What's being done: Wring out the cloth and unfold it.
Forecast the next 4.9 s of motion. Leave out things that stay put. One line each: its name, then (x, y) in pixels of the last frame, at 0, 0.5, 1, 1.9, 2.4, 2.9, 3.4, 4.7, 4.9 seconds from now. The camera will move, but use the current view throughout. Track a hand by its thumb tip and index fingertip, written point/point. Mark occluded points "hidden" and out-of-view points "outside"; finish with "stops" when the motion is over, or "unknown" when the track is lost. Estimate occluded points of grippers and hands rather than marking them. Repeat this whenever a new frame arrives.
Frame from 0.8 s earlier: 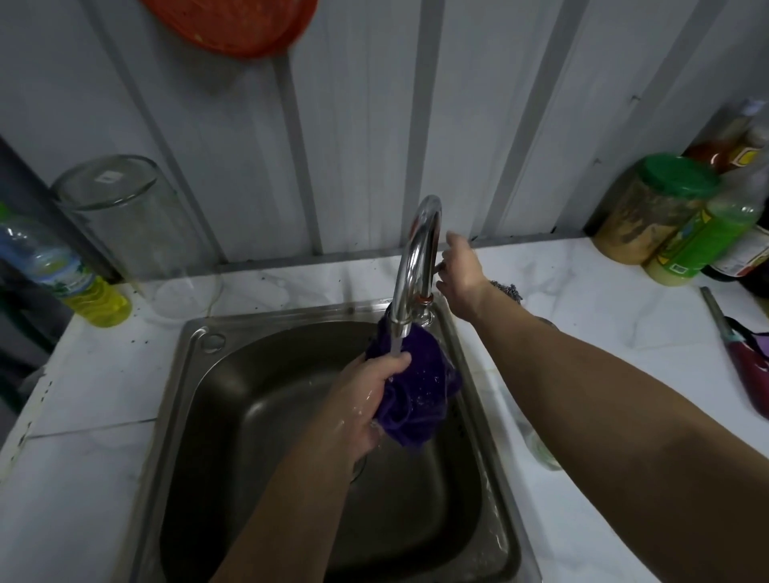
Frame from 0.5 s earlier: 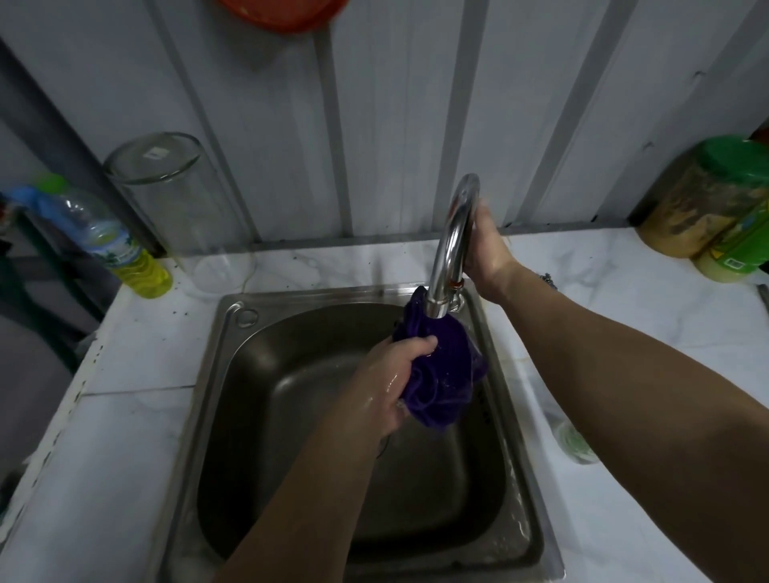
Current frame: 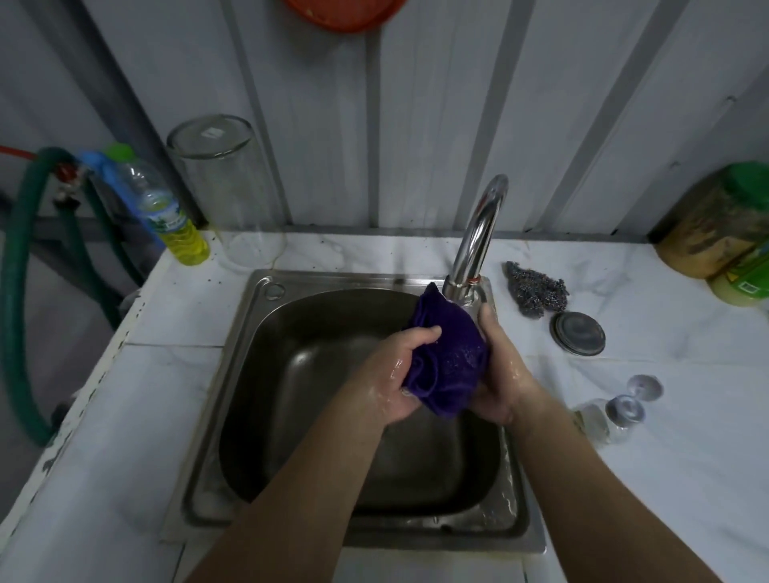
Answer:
purple cloth: (447, 353) (434, 383) (417, 319) (413, 401) (410, 362) (408, 381) (415, 385) (433, 387) (430, 387)
left hand: (450, 338)/(457, 338) (472, 396)/(469, 403) (442, 383)/(425, 377) (445, 399)/(440, 407) (435, 379)/(418, 380) (379, 318)/(390, 341) (386, 299)/(413, 353) (447, 414)/(434, 412) (449, 413)/(442, 411)
right hand: (467, 309)/(425, 333) (410, 333)/(416, 333) (400, 340)/(413, 335) (391, 322)/(398, 324) (409, 298)/(408, 304) (449, 335)/(438, 343) (418, 341)/(405, 344) (428, 318)/(412, 331) (424, 322)/(412, 334)

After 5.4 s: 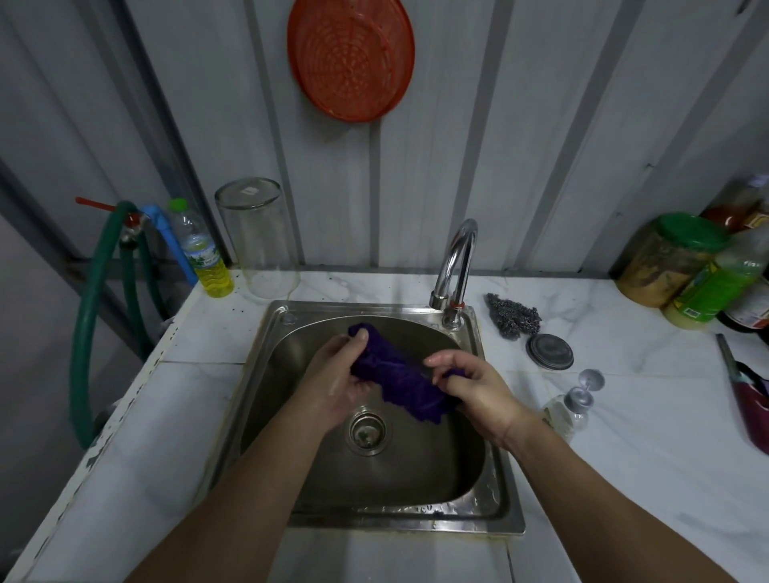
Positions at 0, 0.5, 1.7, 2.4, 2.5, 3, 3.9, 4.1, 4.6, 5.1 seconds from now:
purple cloth: (401, 377) (413, 392) (427, 394) (431, 392) (434, 391) (433, 390) (417, 395) (429, 406) (561, 499) (639, 545)
left hand: (373, 335)/(372, 340) (423, 329)/(424, 332) (416, 355)/(433, 375) (398, 385)/(407, 372) (400, 381)/(408, 367) (384, 376)/(399, 357) (392, 345)/(408, 360) (412, 388)/(410, 369) (539, 475)/(542, 456) (605, 523)/(592, 511)
right hand: (430, 384)/(422, 367) (427, 353)/(423, 370) (439, 348)/(434, 337) (466, 379)/(451, 353) (469, 374)/(457, 351) (470, 368)/(458, 347) (449, 383)/(453, 374) (451, 402)/(460, 388) (605, 504)/(599, 477) (673, 538)/(686, 531)

